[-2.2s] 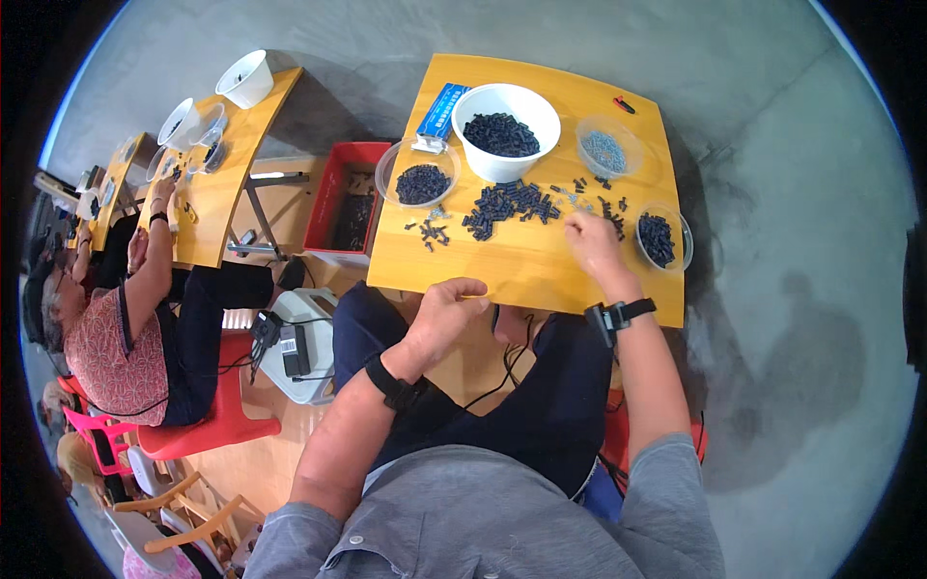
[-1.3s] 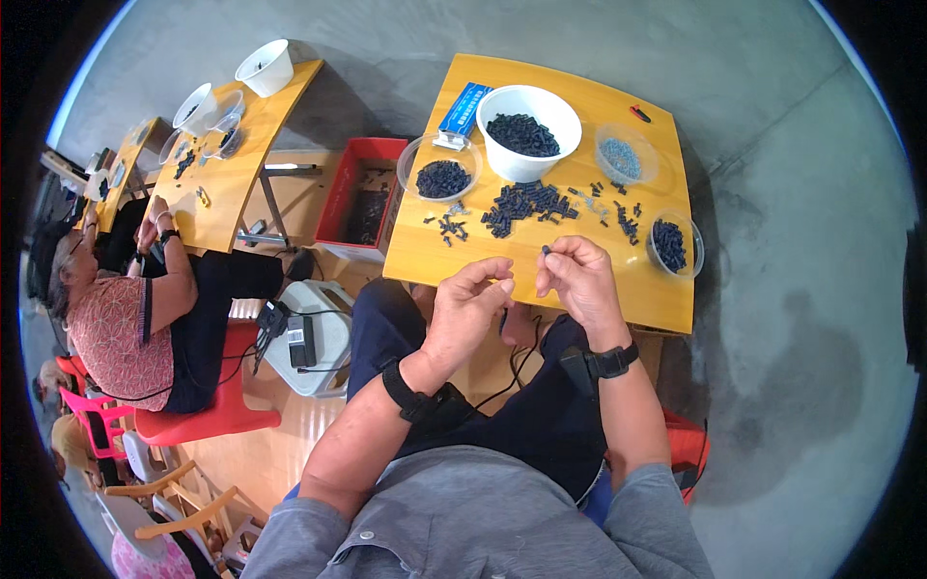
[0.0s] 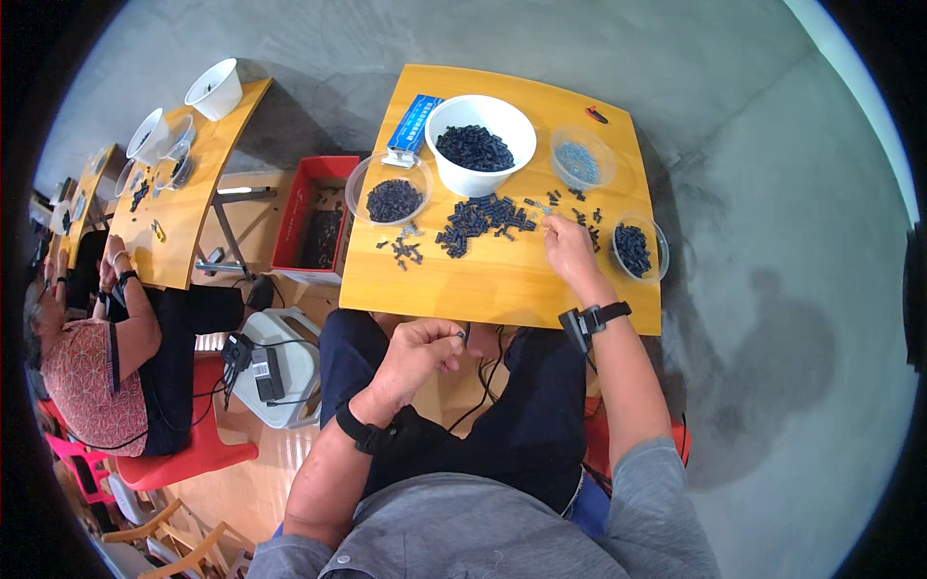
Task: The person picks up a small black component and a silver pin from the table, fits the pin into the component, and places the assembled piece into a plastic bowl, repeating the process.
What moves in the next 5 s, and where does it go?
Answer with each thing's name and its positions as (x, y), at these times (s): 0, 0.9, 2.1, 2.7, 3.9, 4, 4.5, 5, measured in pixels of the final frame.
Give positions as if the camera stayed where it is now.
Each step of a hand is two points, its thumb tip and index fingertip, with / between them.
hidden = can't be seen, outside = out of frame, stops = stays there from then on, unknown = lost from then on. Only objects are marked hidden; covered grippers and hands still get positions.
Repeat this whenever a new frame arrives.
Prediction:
small black plastic housing: (462, 334) (461, 337) (474, 329) (483, 357) stops
small silver pin: hidden hidden (524, 266) (496, 352) (485, 357) stops
left hand: (459, 341)/(464, 343) (456, 341)/(460, 342) (468, 337)/(477, 334) (476, 365)/(487, 354) (480, 364)/(489, 357) (481, 364)/(491, 357) (482, 366)/(491, 365) (479, 369)/(486, 369)
right hand: (550, 232)/(546, 225) (539, 220)/(534, 210) (537, 264)/(531, 262) (512, 345)/(503, 347) (493, 363)/(491, 358) (498, 363)/(499, 358) (498, 365)/(499, 366) (499, 359)/(493, 363)

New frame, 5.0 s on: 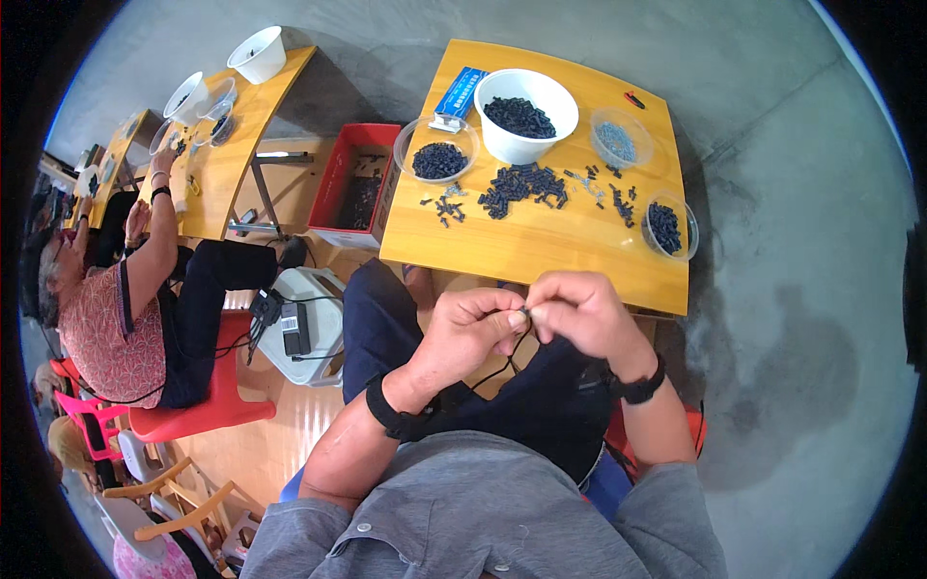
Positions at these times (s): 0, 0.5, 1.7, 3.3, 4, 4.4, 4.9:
small black plastic housing: (524, 310) (513, 306) (514, 287) (519, 307) (525, 305) (526, 292) (525, 290)
small black plastic insert: hidden (550, 204) (536, 272) (520, 302) (527, 300) (530, 285) (528, 285)
left hand: (519, 317)/(526, 319) (509, 311)/(514, 311) (508, 294)/(515, 289) (512, 308)/(524, 303) (524, 310)/(532, 308) (525, 299)/(531, 297) (526, 296)/(536, 295)
right hand: (539, 309)/(533, 313) (553, 208)/(555, 206) (552, 271)/(543, 265) (531, 302)/(528, 293) (538, 298)/(531, 294) (551, 272)/(540, 273) (538, 284)/(531, 282)

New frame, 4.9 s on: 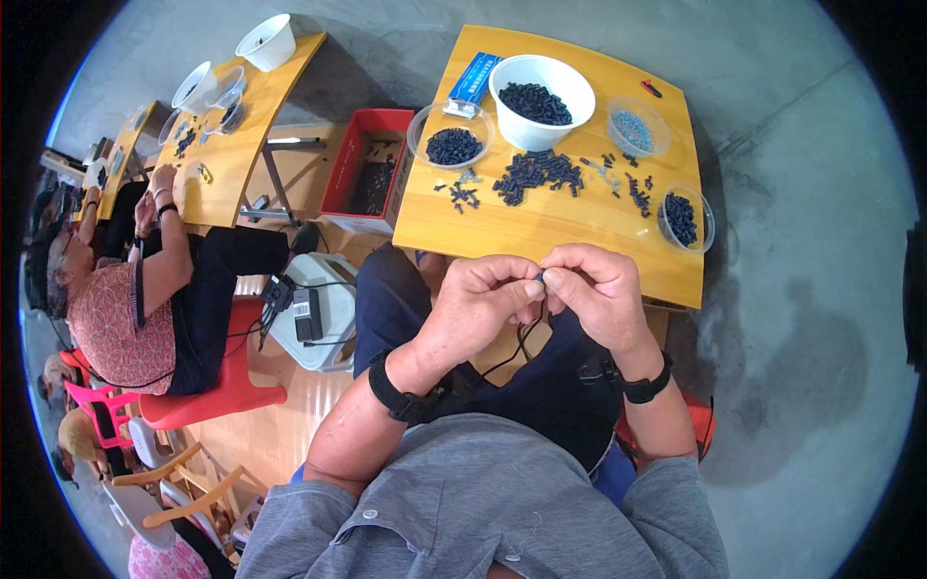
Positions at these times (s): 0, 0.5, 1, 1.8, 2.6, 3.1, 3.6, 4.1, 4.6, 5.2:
small black plastic housing: (539, 279) (539, 278) (541, 273) (554, 298) (564, 337) hidden hidden hidden hidden hidden
small black plastic insert: (542, 274) (542, 272) (545, 266) (555, 295) hidden hidden hidden hidden hidden hidden
small black plastic housing: hidden hidden hidden hidden hidden hidden hidden (575, 193) (575, 194) (542, 235)
left hand: (539, 285)/(549, 284) (541, 284)/(551, 285) (540, 283)/(549, 280) (548, 304)/(562, 299) (557, 341)/(576, 331) (541, 309)/(559, 298) (521, 292)/(524, 280) (508, 293)/(508, 285) (503, 283)/(504, 278) (534, 249)/(535, 235)
right hand: (552, 273)/(544, 271) (551, 271)/(544, 271) (561, 259)/(552, 270) (571, 266)/(560, 332) (553, 309)/(564, 351) (543, 282)/(519, 308) (686, 212)/(694, 229) (582, 202)/(590, 204) (574, 200)/(576, 202) (551, 242)/(545, 240)

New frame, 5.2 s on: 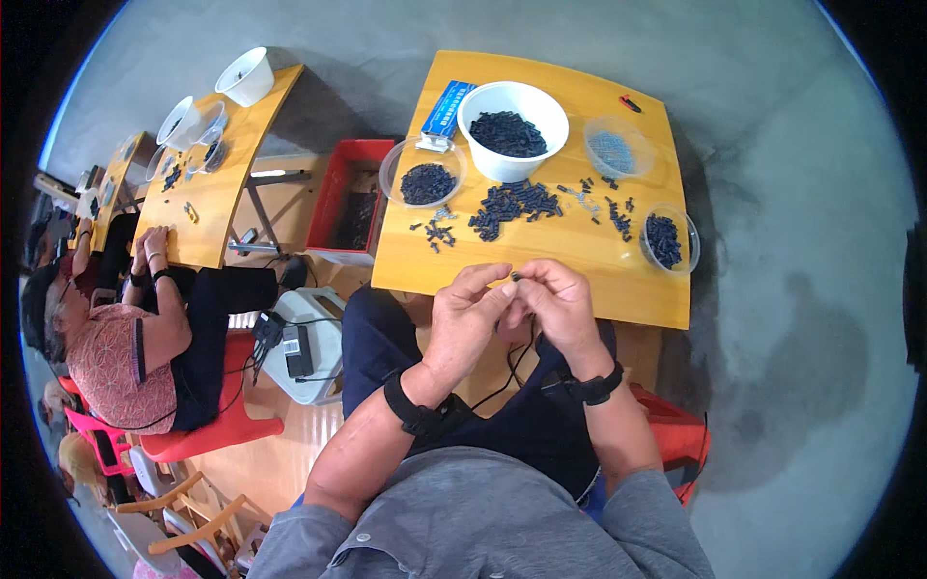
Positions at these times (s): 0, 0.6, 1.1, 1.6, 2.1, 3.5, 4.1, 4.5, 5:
small black plastic housing: (514, 275) (498, 312) (502, 312) (495, 303) (500, 320) (504, 331) stops
small silver pin: hidden hidden hidden (569, 223) (542, 280) (506, 331) (508, 331) (508, 339) (508, 330)
left hand: (507, 289)/(508, 274) (495, 316)/(502, 313) (500, 321)/(509, 316) (492, 313)/(500, 305) (494, 328)/(503, 317) (502, 338)/(512, 331) stops
right hand: (524, 281)/(518, 279) (576, 217)/(573, 216) (568, 205)/(572, 207) (575, 225)/(571, 224) (554, 277)/(547, 272) (516, 334)/(516, 329) (519, 337)/(523, 336) (518, 341)/(517, 340) (523, 323)/(522, 323)

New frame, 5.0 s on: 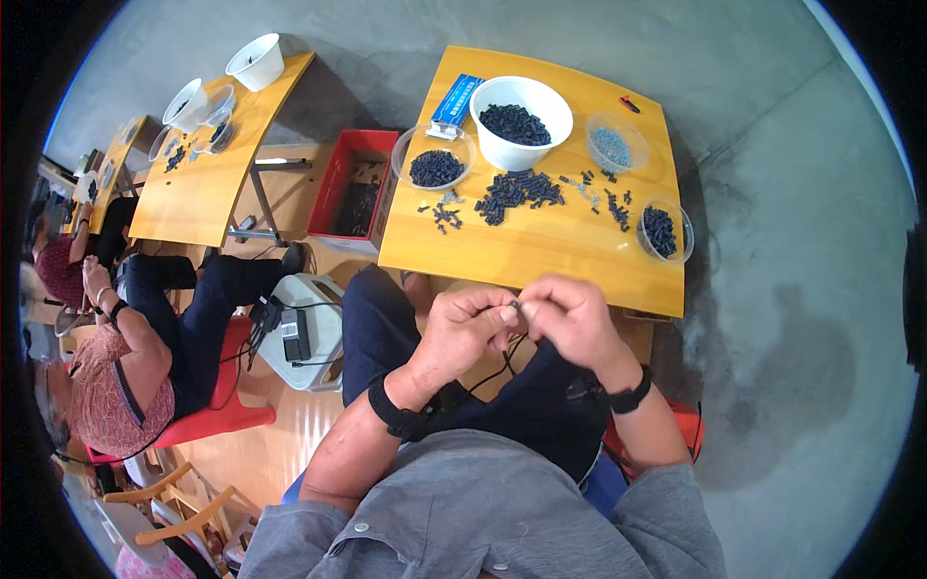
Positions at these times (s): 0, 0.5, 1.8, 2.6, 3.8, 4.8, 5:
small black plastic housing: (516, 304) (495, 305) (491, 310) (504, 309) (520, 309) stops
small black plastic component: hidden (539, 207) (470, 231) hidden hidden hidden hidden
small black plastic insert: hidden hidden hidden (547, 204) (530, 300) (526, 309) (527, 310)
left hand: (513, 310)/(521, 311) (493, 310)/(498, 310) (490, 314)/(495, 314) (500, 315)/(505, 311) (516, 317)/(527, 314) (516, 318)/(530, 321) (516, 319)/(530, 323)
right hand: (533, 297)/(532, 298) (551, 213)/(546, 203) (479, 233)/(482, 232) (548, 208)/(553, 211) (542, 302)/(533, 294) (539, 308)/(530, 301) (539, 310)/(532, 302)

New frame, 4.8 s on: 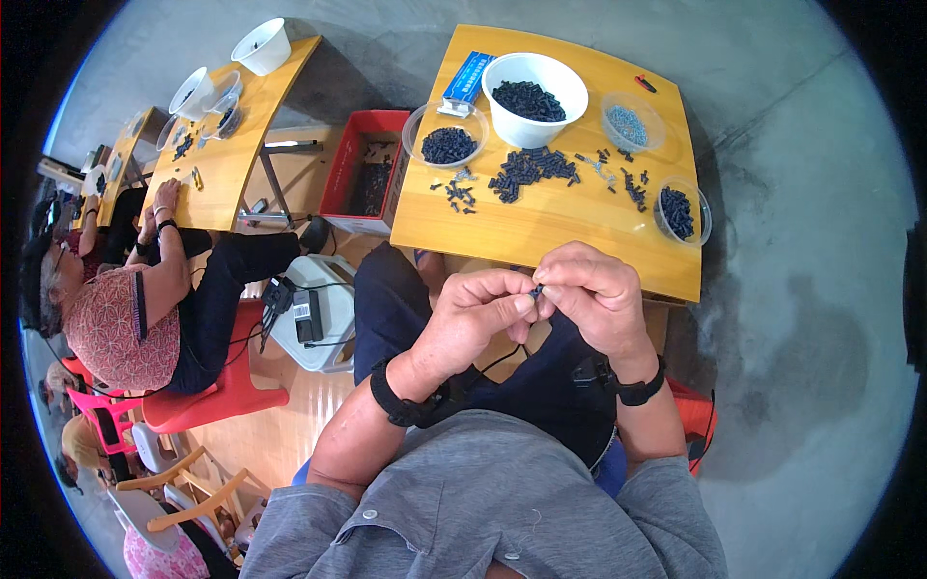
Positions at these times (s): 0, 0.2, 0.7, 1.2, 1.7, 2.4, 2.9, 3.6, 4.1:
small black plastic housing: (535, 295) (535, 295) (532, 292) (540, 302) (551, 300) (550, 301) (553, 299) hidden hidden
small black plastic insert: (539, 288) (539, 289) (533, 288) (542, 299) (552, 294) (552, 296) (556, 295) hidden hidden
left hand: (528, 297)/(542, 301) (528, 299)/(543, 302) (528, 295)/(539, 296) (540, 309)/(548, 309) (548, 305)/(556, 307) (548, 305)/(555, 311) (549, 315)/(557, 301) (554, 346)/(570, 339) (546, 328)/(559, 322)
right hand: (551, 287)/(543, 279) (552, 289)/(544, 281) (543, 290)/(539, 279) (551, 300)/(545, 292) (568, 292)/(562, 276) (557, 296)/(556, 291) (584, 274)/(555, 327) (554, 315)/(550, 354) (541, 310)/(525, 325)

